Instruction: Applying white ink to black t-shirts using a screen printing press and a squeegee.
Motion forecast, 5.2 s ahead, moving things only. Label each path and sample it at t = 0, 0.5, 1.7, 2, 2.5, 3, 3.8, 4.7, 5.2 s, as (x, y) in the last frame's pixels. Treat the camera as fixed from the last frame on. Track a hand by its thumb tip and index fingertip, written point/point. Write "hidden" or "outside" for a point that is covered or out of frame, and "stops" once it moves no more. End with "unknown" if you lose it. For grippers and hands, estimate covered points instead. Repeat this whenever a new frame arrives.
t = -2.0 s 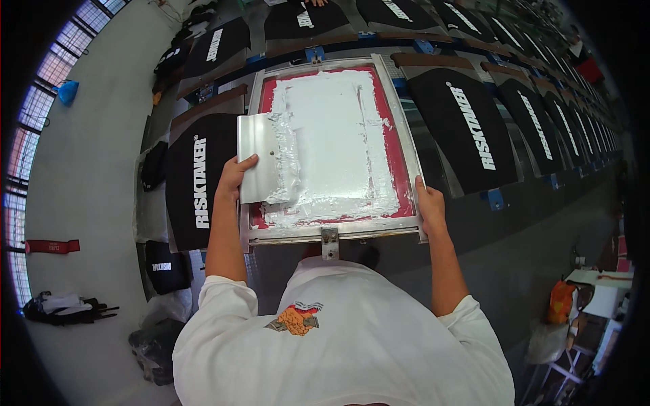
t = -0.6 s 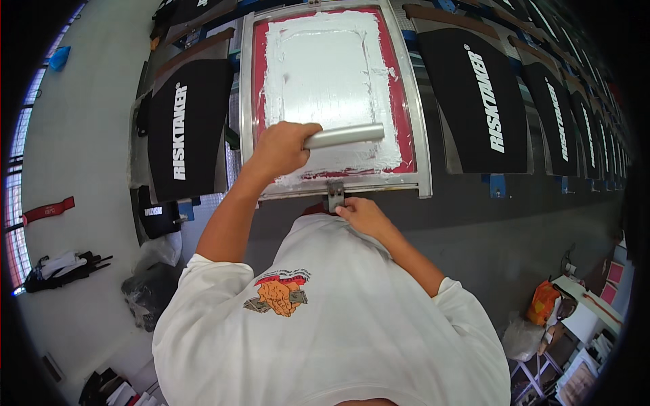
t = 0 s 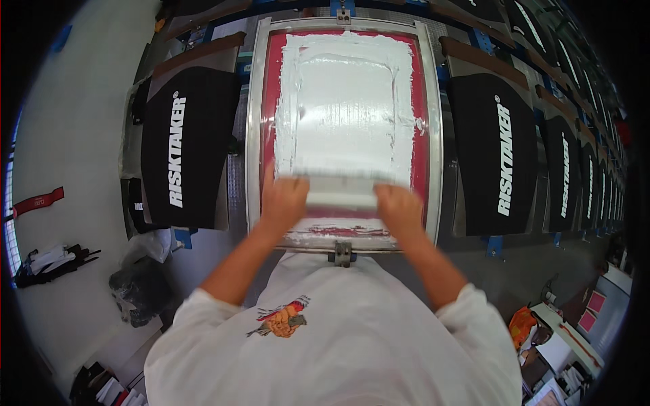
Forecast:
aluminium printing screen with red mesh: (345, 130) (345, 130) (345, 130) (345, 130) (350, 138) (356, 132) (418, 142) (491, 156) (489, 154)
metal squeegee: (341, 193) (343, 228) (357, 49) (356, 36) (352, 84) (352, 192) (333, 139) (455, 149) (494, 125)
left hand: (300, 182)/(305, 179) (296, 213)/(303, 209) (324, 48)/(328, 39) (344, 43)/(350, 27) (338, 88)/(347, 75) (338, 201)/(332, 183) (323, 135)/(315, 130) (460, 145)/(444, 137) (487, 121)/(496, 117)
right hand: (384, 185)/(385, 188) (389, 214)/(380, 204) (395, 60)/(394, 41) (373, 215)/(376, 222) (334, 260)/(337, 257) (335, 252)/(336, 249) (488, 221)/(471, 222) (532, 217)/(532, 214) (476, 264)/(474, 263)

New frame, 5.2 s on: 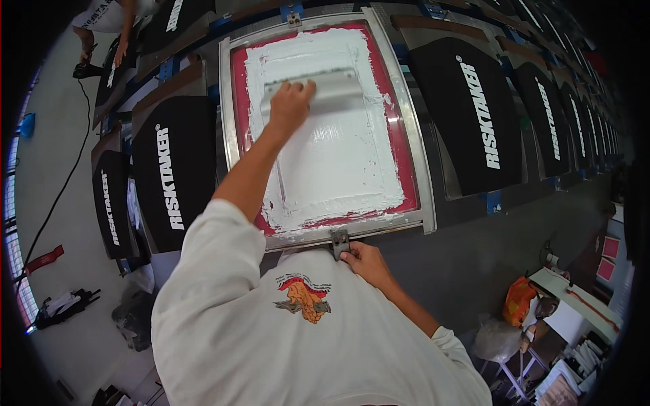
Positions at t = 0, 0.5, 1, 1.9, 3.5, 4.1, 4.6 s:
aluminium printing screen with red mesh: (319, 127) (326, 140) (317, 123) (317, 123) (326, 129) (328, 136) (357, 131)
metal squeegee: (313, 93) (330, 200) (325, 201) (316, 59) (314, 73) (277, 156) (266, 159)
left hand: (300, 94)/(310, 83) (303, 210)/(318, 192) (286, 199)/(288, 197) (279, 74)/(279, 67) (297, 78)/(300, 62) (281, 162)/(264, 153) (262, 158)/(258, 153)
right hand: (342, 255)/(347, 253) (352, 249)/(355, 235) (368, 182)/(366, 183) (355, 62)/(348, 57) (338, 252)/(342, 249) (349, 244)/(352, 240) (450, 184)/(441, 188)

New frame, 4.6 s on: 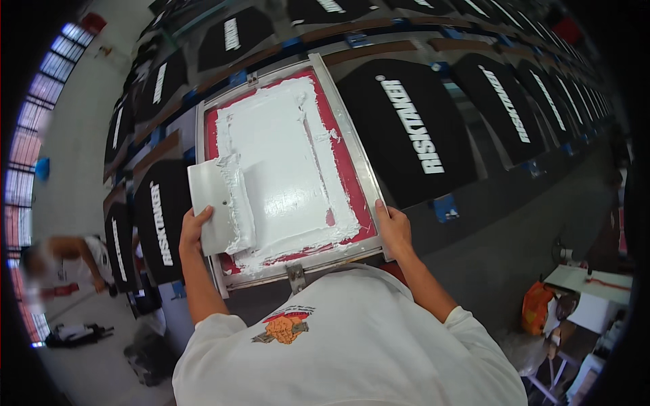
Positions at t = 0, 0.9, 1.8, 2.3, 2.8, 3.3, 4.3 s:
aluminium printing screen with red mesh: (283, 173) (399, 128) (396, 125) (410, 121) (393, 128) stops
metal squeegee: (218, 206) (347, 149) (425, 144) (433, 184) (400, 173) (432, 193) (383, 96)
left hand: (213, 206)/(214, 202) (346, 146)/(337, 147) (406, 151)/(413, 137) (413, 193)/(419, 179) (365, 188)/(364, 174) (393, 200)/(396, 188) (356, 106)/(355, 101)
right hand: (379, 200)/(380, 208) (478, 158)/(481, 160) (431, 223)/(430, 224) (452, 215)/(450, 203) (424, 163)/(428, 163) (455, 180)/(447, 172) (412, 90)/(406, 87)

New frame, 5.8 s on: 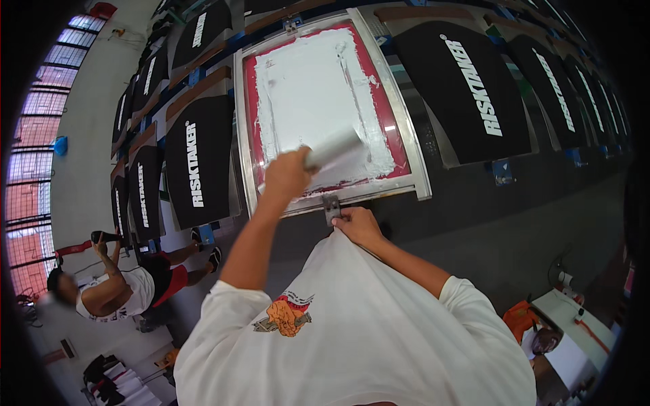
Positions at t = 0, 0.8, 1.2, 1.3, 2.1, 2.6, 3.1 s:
aluminium printing screen with red mesh: (322, 110) (354, 103) (449, 94) (452, 92) (445, 99) (446, 90) (445, 93)
metal squeegee: (323, 154) (279, 128) (392, 94) (401, 92) (442, 23) (421, 58) (396, 104)
left hand: (312, 169)/(303, 157) (269, 126)/(269, 124) (390, 87)/(381, 91) (397, 85)/(388, 89) (431, 32)/(431, 22) (424, 60)/(407, 55) (394, 102)/(379, 108)
right hand: (333, 221)/(336, 218) (460, 142)/(453, 154) (529, 133)/(521, 145) (530, 129)/(522, 141) (493, 199)/(492, 201) (489, 187)/(486, 185) (487, 190)/(486, 190)

